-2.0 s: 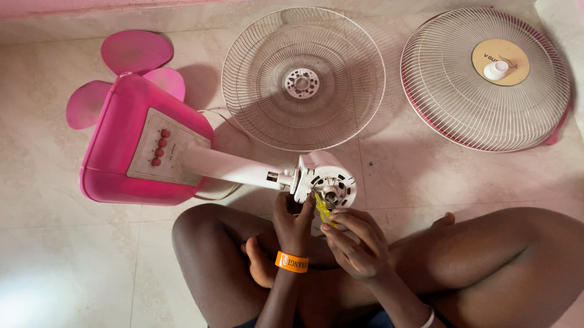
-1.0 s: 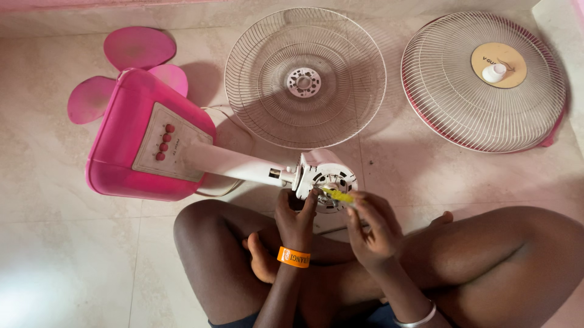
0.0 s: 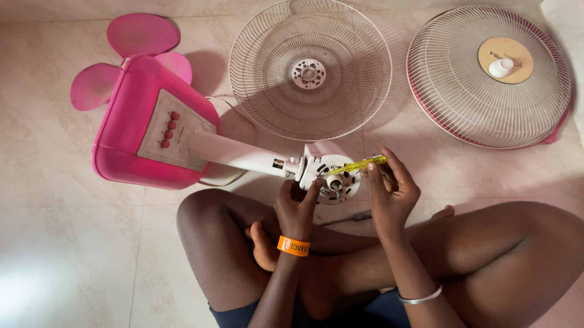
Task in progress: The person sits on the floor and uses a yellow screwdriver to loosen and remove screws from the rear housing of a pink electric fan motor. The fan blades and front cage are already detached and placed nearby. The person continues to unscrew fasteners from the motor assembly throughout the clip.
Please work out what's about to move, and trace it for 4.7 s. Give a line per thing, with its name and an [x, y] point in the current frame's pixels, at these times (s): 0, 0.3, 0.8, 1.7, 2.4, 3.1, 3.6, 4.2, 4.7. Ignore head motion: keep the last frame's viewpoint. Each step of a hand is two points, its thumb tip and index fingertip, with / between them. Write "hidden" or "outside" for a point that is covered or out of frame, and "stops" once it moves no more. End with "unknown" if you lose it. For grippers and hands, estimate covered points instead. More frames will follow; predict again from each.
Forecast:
yellow screwdriver: [357, 166] [356, 166] [355, 166] [355, 172] [349, 175] [342, 178] hidden hidden hidden
right hand: [372, 166]/[382, 149] [371, 164]/[379, 146] [373, 164]/[379, 148] [372, 168]/[374, 152] [324, 186]/[329, 177] stops

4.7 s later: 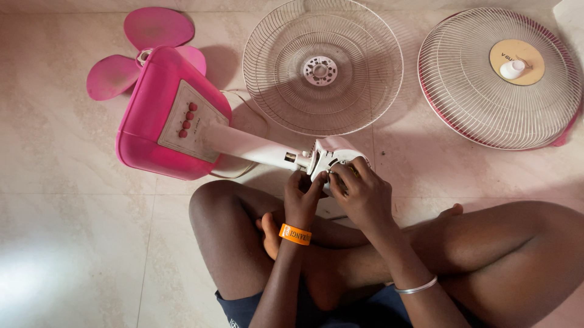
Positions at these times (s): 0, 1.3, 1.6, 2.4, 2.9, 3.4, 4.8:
yellow screwdriver: hidden [373, 181] [391, 177] [406, 168] [398, 164] hidden hidden
small metal screw: hidden [350, 167] [368, 164] [388, 157] [387, 160] [386, 152] [383, 153]
right hand: [331, 176]/[336, 169] [349, 172]/[354, 169] [367, 165]/[370, 164] [386, 161]/[390, 156] [386, 160]/[389, 158] [384, 155]/[386, 151] [385, 158]/[388, 149]

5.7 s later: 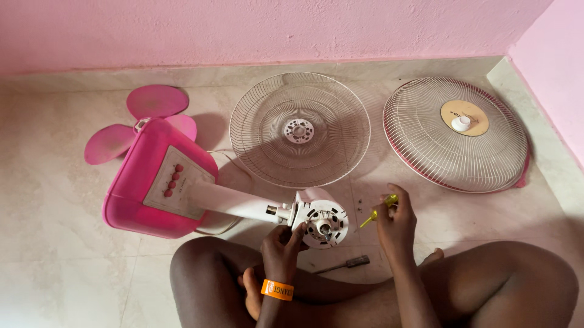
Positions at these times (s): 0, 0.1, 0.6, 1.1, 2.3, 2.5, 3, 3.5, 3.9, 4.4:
yellow screwdriver: [379, 210] [372, 205] [353, 244] [350, 255] [348, 255] [349, 254] [350, 252] [351, 252] [352, 250] [345, 242]
left hand: [303, 225]/[300, 235] [301, 224]/[299, 232] [302, 224]/[299, 232] [302, 224]/[299, 232] [304, 225]/[302, 233] [305, 225]/[303, 234] [312, 231]/[303, 233] [316, 237]/[299, 232] stops
right hand: [381, 200]/[387, 183] [377, 200]/[386, 183] [347, 252]/[369, 248] [339, 260]/[359, 260] [337, 258]/[355, 260] [339, 256]/[357, 259] [339, 256]/[357, 256] [342, 255]/[358, 252] [346, 255]/[357, 242] [360, 262]/[345, 248]

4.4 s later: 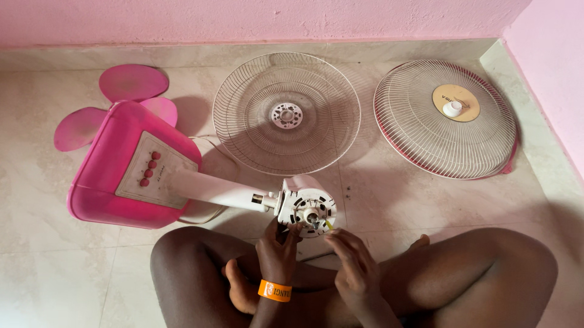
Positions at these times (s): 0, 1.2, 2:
yellow screwdriver: [330, 229] [340, 236] [337, 239]
right hand: [346, 249]/[330, 236] [334, 247]/[346, 238] [331, 248]/[341, 240]

